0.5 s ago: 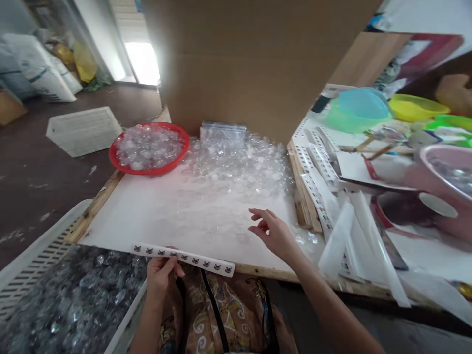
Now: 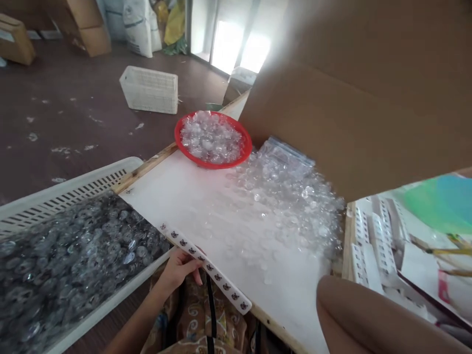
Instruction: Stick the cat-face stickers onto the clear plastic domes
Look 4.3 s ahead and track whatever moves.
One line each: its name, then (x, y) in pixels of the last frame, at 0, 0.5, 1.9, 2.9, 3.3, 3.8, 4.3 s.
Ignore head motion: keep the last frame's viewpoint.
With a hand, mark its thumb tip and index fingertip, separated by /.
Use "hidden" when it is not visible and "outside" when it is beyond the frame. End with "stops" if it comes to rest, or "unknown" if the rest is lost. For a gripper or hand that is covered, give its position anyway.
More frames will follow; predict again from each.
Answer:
white cat-face sticker strip: (204, 264) (198, 264) (189, 223) (155, 239) (147, 242) (146, 238) (141, 243)
left hand: (203, 261)/(204, 262) (191, 257)/(193, 259) (184, 220)/(183, 222) (187, 229)/(187, 228) (180, 227)/(181, 225) (177, 226)/(179, 226) (170, 231)/(171, 229)

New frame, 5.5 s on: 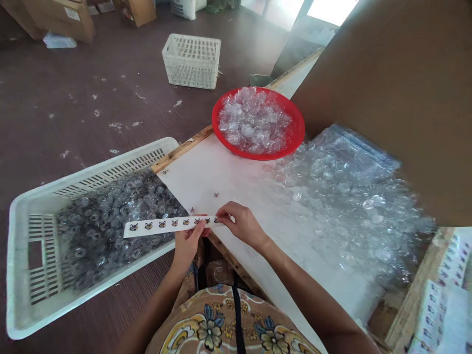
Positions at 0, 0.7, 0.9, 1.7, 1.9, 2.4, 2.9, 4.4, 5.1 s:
white cat-face sticker strip: (174, 224) (179, 222) (178, 221) (182, 220) (186, 220) (188, 218) (189, 218) (210, 221) (210, 218)
clear dome with cat sticker: hidden hidden (233, 204) (228, 205) (226, 205) (222, 206) stops
clear dome with cat sticker: hidden hidden hidden hidden hidden (233, 192) (227, 193) (223, 189) (223, 189)
left hand: (206, 219)/(205, 218) (207, 221)/(207, 219) (208, 222)/(208, 219) (210, 222)/(209, 218) (204, 217)/(208, 217) (204, 217)/(208, 218) (205, 218)/(209, 218) (212, 217)/(215, 225) (210, 216)/(217, 221)
right hand: (220, 217)/(218, 220) (240, 197)/(241, 199) (236, 203)/(237, 205) (215, 222)/(214, 222) (218, 219)/(217, 223) (235, 192)/(235, 193) (231, 193)/(227, 188) (237, 197)/(235, 198) (220, 221)/(217, 222)

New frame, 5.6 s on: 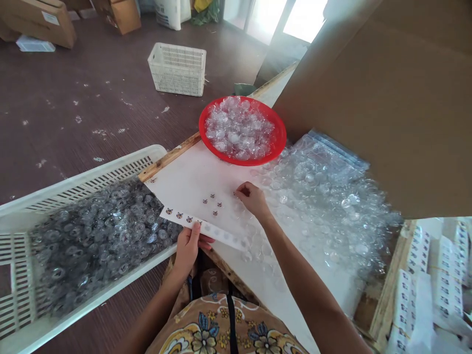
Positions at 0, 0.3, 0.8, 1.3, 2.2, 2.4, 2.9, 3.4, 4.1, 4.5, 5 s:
left hand: (200, 223)/(207, 229) (201, 223)/(207, 231) (210, 229)/(209, 234) (213, 230)/(209, 231) (214, 230)/(209, 231) (214, 231)/(210, 231) (214, 232)/(210, 233) (214, 232)/(209, 233) (218, 237)/(212, 242) stops
right hand: (237, 192)/(239, 193) (234, 195)/(231, 195) (206, 223)/(204, 226) (227, 185)/(231, 188) (222, 184)/(219, 185) (223, 185)/(219, 187) (221, 184)/(220, 184) (221, 185)/(220, 186) (195, 222)/(195, 223) (214, 218)/(213, 221) (242, 209)/(244, 210)

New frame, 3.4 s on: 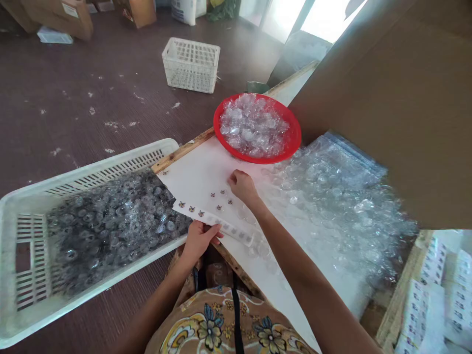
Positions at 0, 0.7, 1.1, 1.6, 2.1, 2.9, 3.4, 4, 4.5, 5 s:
white cat-face sticker strip: (217, 222) (210, 222) (213, 223) (216, 227) (218, 227) (215, 228) (218, 228) (220, 239) (207, 224) (206, 219)
clear dome with cat sticker: hidden hidden hidden (250, 207) (237, 193) (241, 193) stops
clear dome with cat sticker: hidden hidden hidden hidden hidden hidden (240, 215) (222, 223) stops
left hand: (224, 226)/(218, 226) (228, 230)/(221, 235) (226, 234)/(220, 236) (225, 231)/(220, 235) (227, 232)/(221, 232) (225, 234)/(219, 237) (228, 232)/(221, 236) (229, 242)/(222, 244) (229, 245)/(222, 252) (225, 241)/(222, 247)
right hand: (230, 181)/(229, 182) (205, 215)/(206, 215) (226, 211)/(225, 214) (251, 206)/(253, 207) (240, 193)/(235, 188) (226, 204)/(228, 207) (242, 215)/(241, 216) (227, 208)/(224, 206) (201, 214)/(204, 213) (201, 209)/(202, 206)

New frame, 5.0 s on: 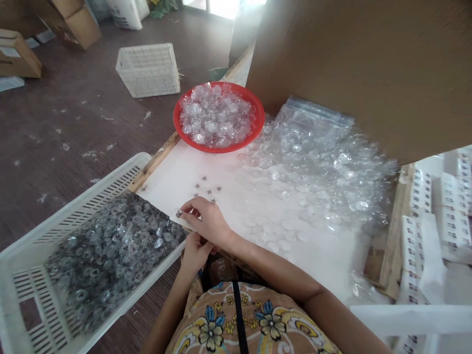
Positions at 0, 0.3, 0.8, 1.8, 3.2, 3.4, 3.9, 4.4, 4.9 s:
white cat-face sticker strip: (190, 224) (184, 224) (184, 223) (210, 231) hidden hidden hidden hidden hidden
clear dome with cat sticker: hidden hidden hidden (232, 188) (213, 207) stops
left hand: (215, 239)/(214, 247) (214, 242)/(213, 249) (215, 238)/(213, 240) (220, 235)/(215, 238) (201, 222)/(201, 223) (199, 218)/(197, 218) (201, 220)/(201, 223) (197, 222)/(198, 223) (196, 220)/(195, 222)
right hand: (182, 217)/(182, 213) (179, 218)/(179, 212) (189, 217)/(189, 221) (233, 191)/(230, 188) (238, 243)/(238, 211) (244, 238)/(238, 215) (238, 214)/(233, 200) (226, 217)/(222, 220) (222, 213)/(218, 212)

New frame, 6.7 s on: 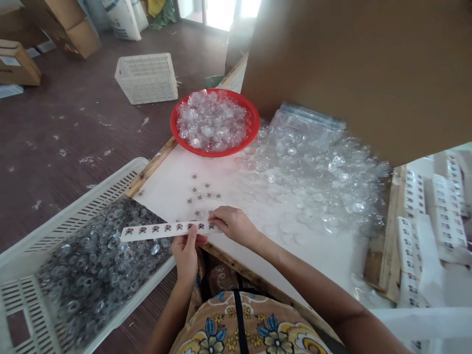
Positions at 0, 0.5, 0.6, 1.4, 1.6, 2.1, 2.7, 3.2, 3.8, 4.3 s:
white cat-face sticker strip: (173, 229) (176, 229) (176, 228) (177, 229) (176, 230) (177, 229) (180, 227) (182, 229) stops
clear dome with cat sticker: hidden hidden hidden hidden hidden hidden hidden hidden (244, 199) (222, 195)
left hand: (195, 225)/(197, 225) (199, 224)/(201, 227) (197, 223)/(200, 227) (198, 225)/(200, 228) (200, 225)/(202, 228) (200, 226)/(203, 228) (202, 224)/(204, 228) (196, 224)/(207, 232) stops
right hand: (211, 220)/(209, 223) (224, 208)/(224, 211) (235, 194)/(237, 196) (227, 193)/(221, 189) (212, 215)/(209, 215) (232, 203)/(234, 204) (226, 202)/(221, 199) (204, 227)/(198, 227) (246, 199)/(245, 200) (226, 194)/(221, 183)

